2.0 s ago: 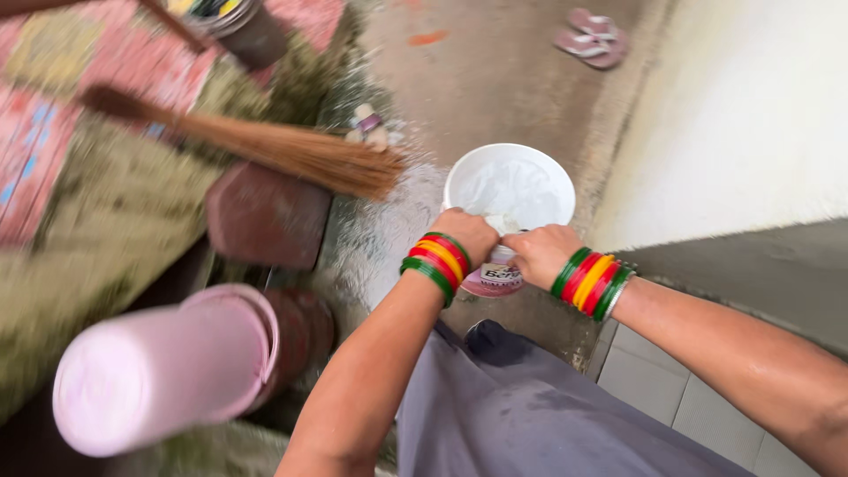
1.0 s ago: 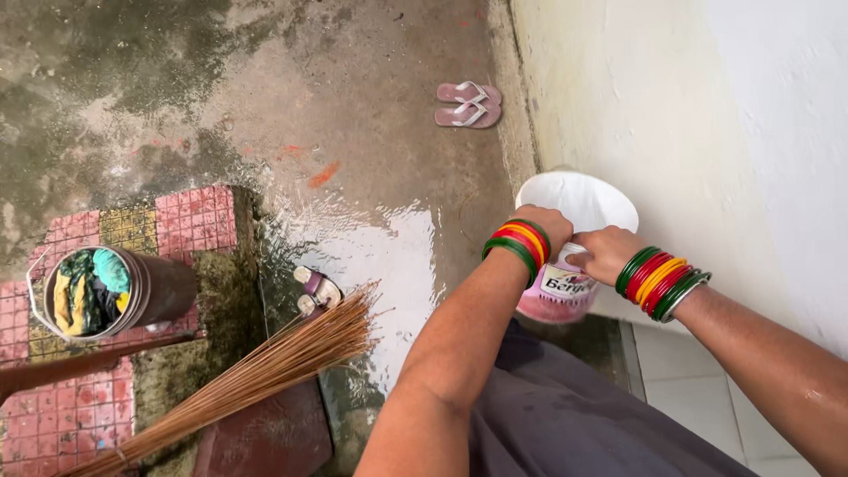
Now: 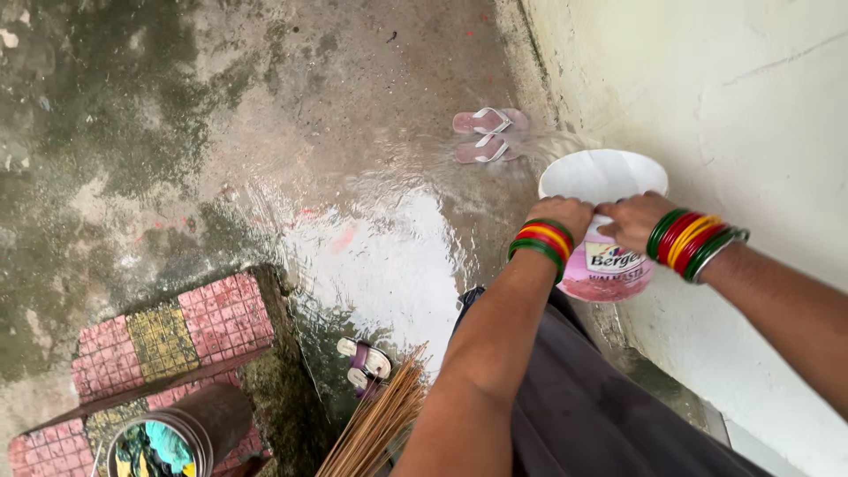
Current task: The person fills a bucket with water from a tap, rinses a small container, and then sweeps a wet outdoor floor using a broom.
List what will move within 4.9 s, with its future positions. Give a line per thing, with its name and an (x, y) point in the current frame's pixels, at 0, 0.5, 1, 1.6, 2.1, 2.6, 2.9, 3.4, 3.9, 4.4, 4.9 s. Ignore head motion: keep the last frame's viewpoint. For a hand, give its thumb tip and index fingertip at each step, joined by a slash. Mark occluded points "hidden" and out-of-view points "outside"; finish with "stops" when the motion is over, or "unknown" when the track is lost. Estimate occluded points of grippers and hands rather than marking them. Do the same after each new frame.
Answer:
small pink and white paint bucket: (604, 223) (593, 172) (550, 173) (541, 189) (530, 187) (530, 187) (530, 187) (530, 187) (530, 187) (530, 187) (539, 174)
pair of pink flip-flops with white straps: (490, 135) (490, 135) (490, 135) (492, 135) (489, 131) (475, 173) (532, 240) (590, 245) (596, 245) (589, 238) (589, 238)
left hand: (579, 215)/(582, 216) (573, 186)/(572, 191) (515, 143)/(516, 131) (513, 140)/(495, 127) (492, 125)/(488, 133) (475, 171)/(477, 177) (533, 241)/(535, 246) (591, 248)/(582, 252) (601, 245)/(586, 244) (536, 219)/(533, 221) (524, 190)/(531, 174)
right hand: (602, 232)/(598, 215) (596, 199)/(593, 190) (542, 185)/(546, 183) (522, 209)/(519, 204) (526, 180)/(531, 176) (532, 196)/(533, 192) (561, 240)/(571, 233) (613, 257)/(623, 252) (619, 263)/(624, 247) (537, 221)/(540, 205) (540, 199)/(543, 191)

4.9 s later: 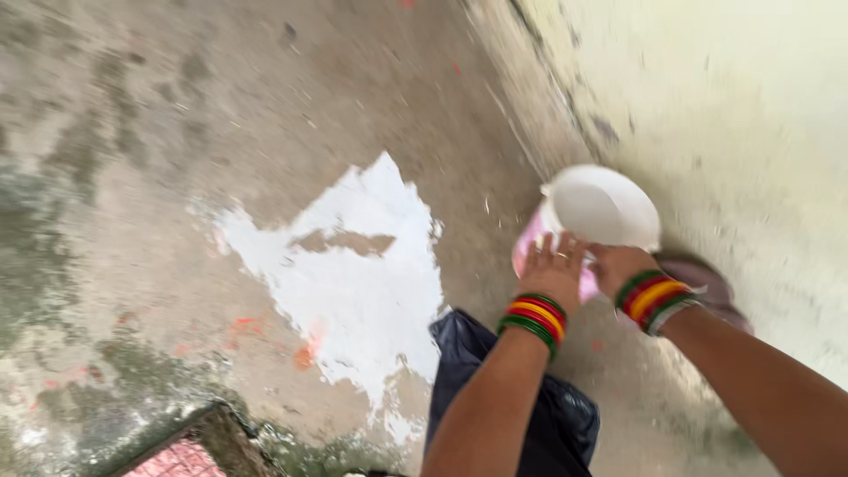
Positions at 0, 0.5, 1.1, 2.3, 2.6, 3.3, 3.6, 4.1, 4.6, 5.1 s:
small pink and white paint bucket: (587, 229) (548, 147) (568, 128) (254, 336) (147, 355) outside outside outside hidden hidden
left hand: (576, 271)/(579, 238) (579, 138)/(580, 79) (590, 158)/(574, 103) (219, 387)/(175, 384) (183, 407)/(115, 397) outside outside outside unknown
right hand: (596, 267)/(593, 247) (605, 107)/(610, 89) (611, 153)/(610, 139) (239, 355)/(247, 342) (191, 380)/(199, 366) outside outside outside unknown

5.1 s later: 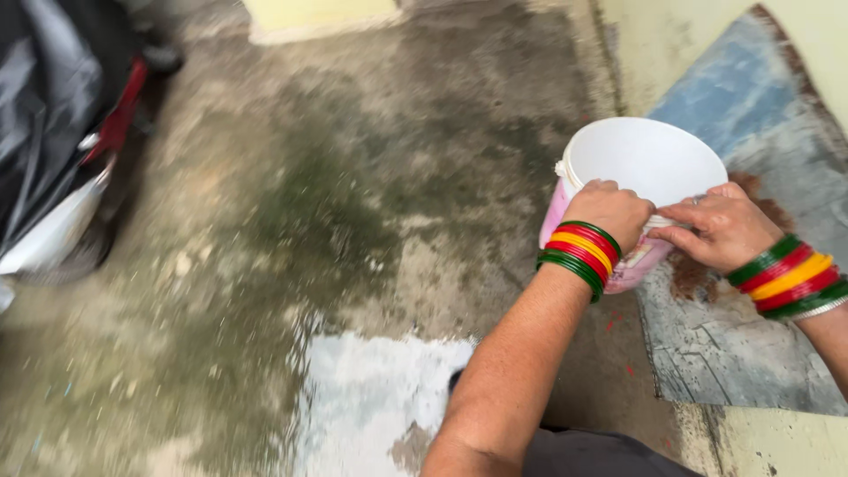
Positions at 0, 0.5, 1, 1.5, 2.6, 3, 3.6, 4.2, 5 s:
small pink and white paint bucket: (632, 196) (683, 137) (745, 151) (688, 140) (376, 3) outside outside outside outside
rusty blue-grey metal sheet: (742, 232) (742, 232) (711, 290) (686, 294) (468, 111) (402, 66) (350, 24) outside outside
left hand: (639, 223)/(638, 218) (701, 156)/(704, 157) (790, 163)/(779, 170) (738, 139)/(726, 144) outside outside outside outside outside
right hand: (661, 238)/(664, 218) (714, 166)/(735, 139) (808, 214)/(842, 190) (741, 209)/(753, 215) (434, 8)/(444, 7) outside outside outside outside

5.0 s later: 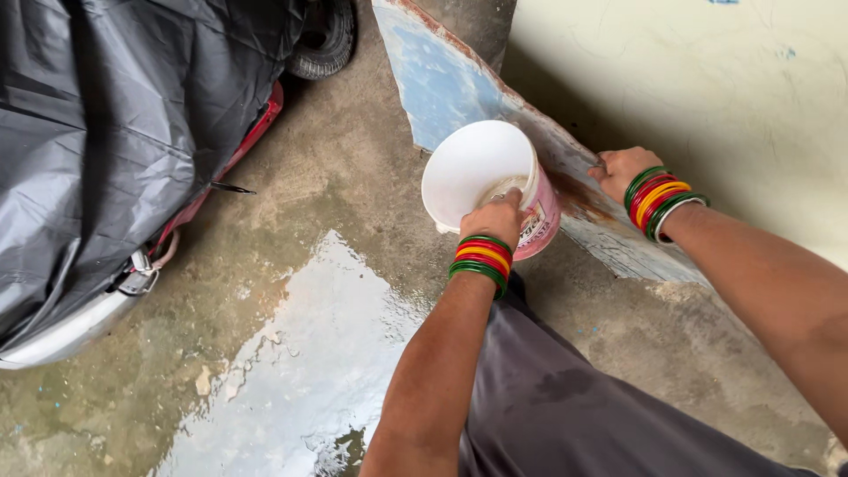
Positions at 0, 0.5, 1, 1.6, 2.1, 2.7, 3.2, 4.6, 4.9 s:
small pink and white paint bucket: (490, 189) (536, 148) (538, 138) (315, 362) outside outside outside outside outside
rusty blue-grey metal sheet: (563, 179) (594, 130) (614, 116) (520, 272) (520, 272) hidden hidden hidden hidden
left hand: (523, 209)/(516, 196) (571, 171)/(564, 161) (565, 160)/(565, 151) (363, 384)/(357, 376) outside outside outside outside outside
right hand: (591, 169)/(605, 160) (632, 113)/(641, 106) (622, 91)/(607, 47) (374, 355)/(369, 345) outside outside outside outside outside

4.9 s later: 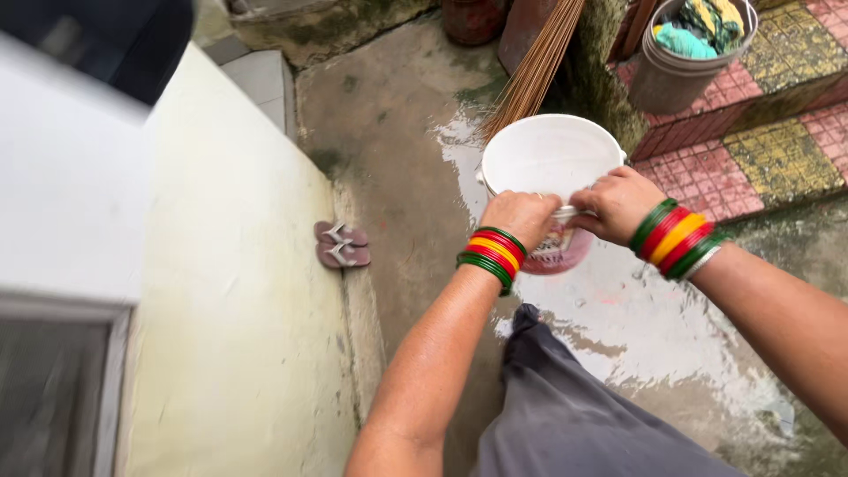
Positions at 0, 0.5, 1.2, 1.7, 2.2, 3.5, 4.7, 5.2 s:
small pink and white paint bucket: (551, 189) (446, 55) outside outside outside outside outside outside
left hand: (547, 217)/(547, 215) (449, 70)/(450, 62) outside outside outside outside outside outside
right hand: (571, 225)/(577, 207) (468, 75)/(468, 63) outside outside outside outside outside outside

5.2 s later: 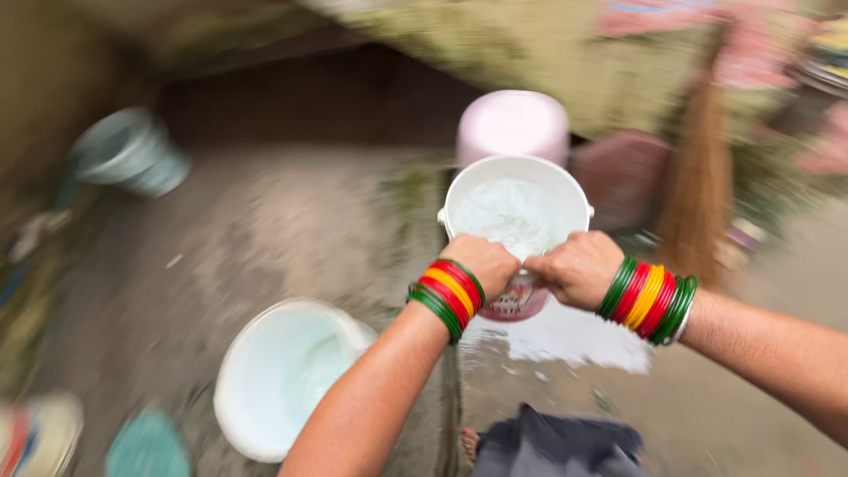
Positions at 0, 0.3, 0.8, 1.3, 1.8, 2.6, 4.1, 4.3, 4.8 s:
small pink and white paint bucket: (515, 232) (823, 239) outside outside outside outside outside outside outside
left hand: (503, 281)/(496, 280) (770, 277)/(759, 276) outside outside outside outside outside outside outside
right hand: (543, 286)/(531, 268) (831, 306)/(826, 285) outside outside outside outside outside outside outside

